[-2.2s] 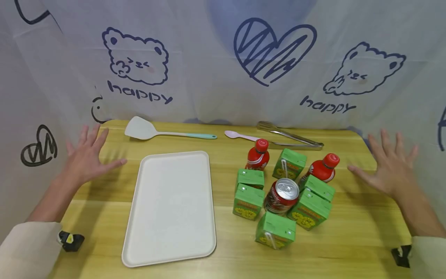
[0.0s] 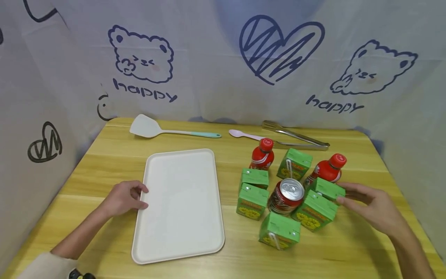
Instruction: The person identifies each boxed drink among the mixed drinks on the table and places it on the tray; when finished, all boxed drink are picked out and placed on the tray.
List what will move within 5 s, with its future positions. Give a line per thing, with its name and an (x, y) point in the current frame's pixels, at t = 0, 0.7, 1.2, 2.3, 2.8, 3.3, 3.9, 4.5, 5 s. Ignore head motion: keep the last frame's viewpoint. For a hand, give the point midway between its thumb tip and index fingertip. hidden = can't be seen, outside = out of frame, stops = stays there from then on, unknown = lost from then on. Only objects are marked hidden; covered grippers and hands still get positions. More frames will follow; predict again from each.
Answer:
green juice box: (326, 191) (326, 192) (329, 191) (330, 168) (276, 168) (207, 184) (165, 174) (160, 162) (158, 159)
right hand: (331, 189) (329, 191) (332, 188) (340, 161) (284, 160) (216, 174) (170, 164) (164, 150) (163, 148)

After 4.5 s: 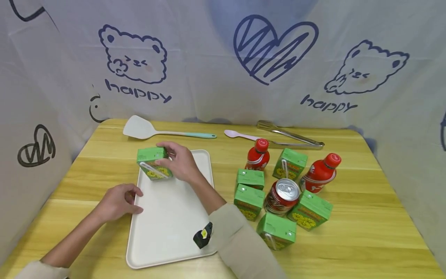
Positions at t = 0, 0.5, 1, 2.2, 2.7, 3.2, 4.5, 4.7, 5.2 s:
green juice box: (311, 210) (311, 210) (311, 210) (311, 210) (311, 210) (311, 210) (319, 211) (322, 208) (335, 197)
right hand: (159, 152) (157, 150) (157, 149) (187, 176) (259, 186) (303, 194) (311, 197) (314, 195) (331, 184)

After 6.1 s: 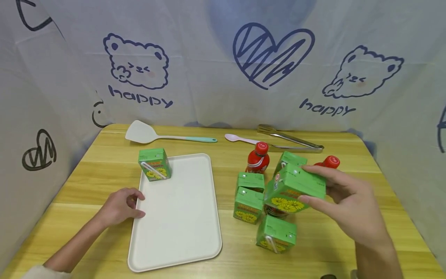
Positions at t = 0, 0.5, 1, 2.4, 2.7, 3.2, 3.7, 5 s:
green juice box: (295, 189) (237, 202) (186, 200) (152, 181) stops
left hand: (147, 204) (147, 206) (146, 207) (145, 214) (146, 214) (146, 214) (146, 215) (144, 225)
right hand: (296, 182) (237, 189) (185, 190) (149, 174) (149, 174) (155, 176) (181, 203) (272, 225)

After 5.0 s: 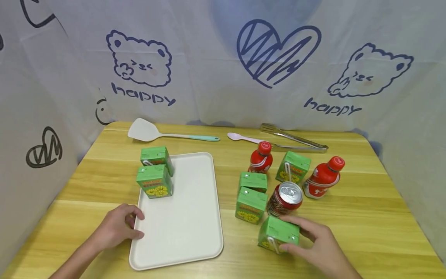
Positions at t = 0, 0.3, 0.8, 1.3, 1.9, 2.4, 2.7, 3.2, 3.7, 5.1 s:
green juice box: (279, 235) (278, 235) (276, 232) (264, 230) (231, 217) (198, 209) (178, 207) (158, 203) (150, 202) (152, 202)
right hand: (274, 226) (273, 226) (271, 224) (259, 222) (227, 211) (195, 201) (176, 199) (156, 195) (148, 193) (255, 159)

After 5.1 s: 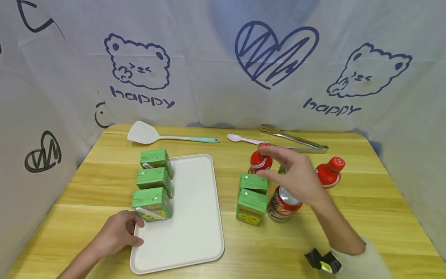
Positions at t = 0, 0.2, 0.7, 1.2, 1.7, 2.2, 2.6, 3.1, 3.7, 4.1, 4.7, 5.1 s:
green juice box: (282, 169) (282, 169) (282, 169) (290, 169) (285, 167) (286, 166) (286, 167) (286, 166) (291, 154) (294, 136) (275, 122) (243, 128)
right hand: (255, 160) (271, 149) (280, 149) (279, 156) (273, 151) (279, 155) (279, 155) (279, 153) (282, 141) (286, 124) (267, 111) (234, 119)

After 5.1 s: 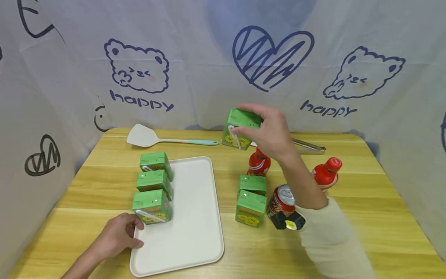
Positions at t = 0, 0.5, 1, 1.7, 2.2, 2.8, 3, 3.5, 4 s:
green juice box: (240, 129) (207, 147) (193, 156) (187, 163) stops
right hand: (233, 121) (200, 138) (185, 149) (179, 156) (182, 152) (205, 153) (215, 162) (239, 191) (245, 199)

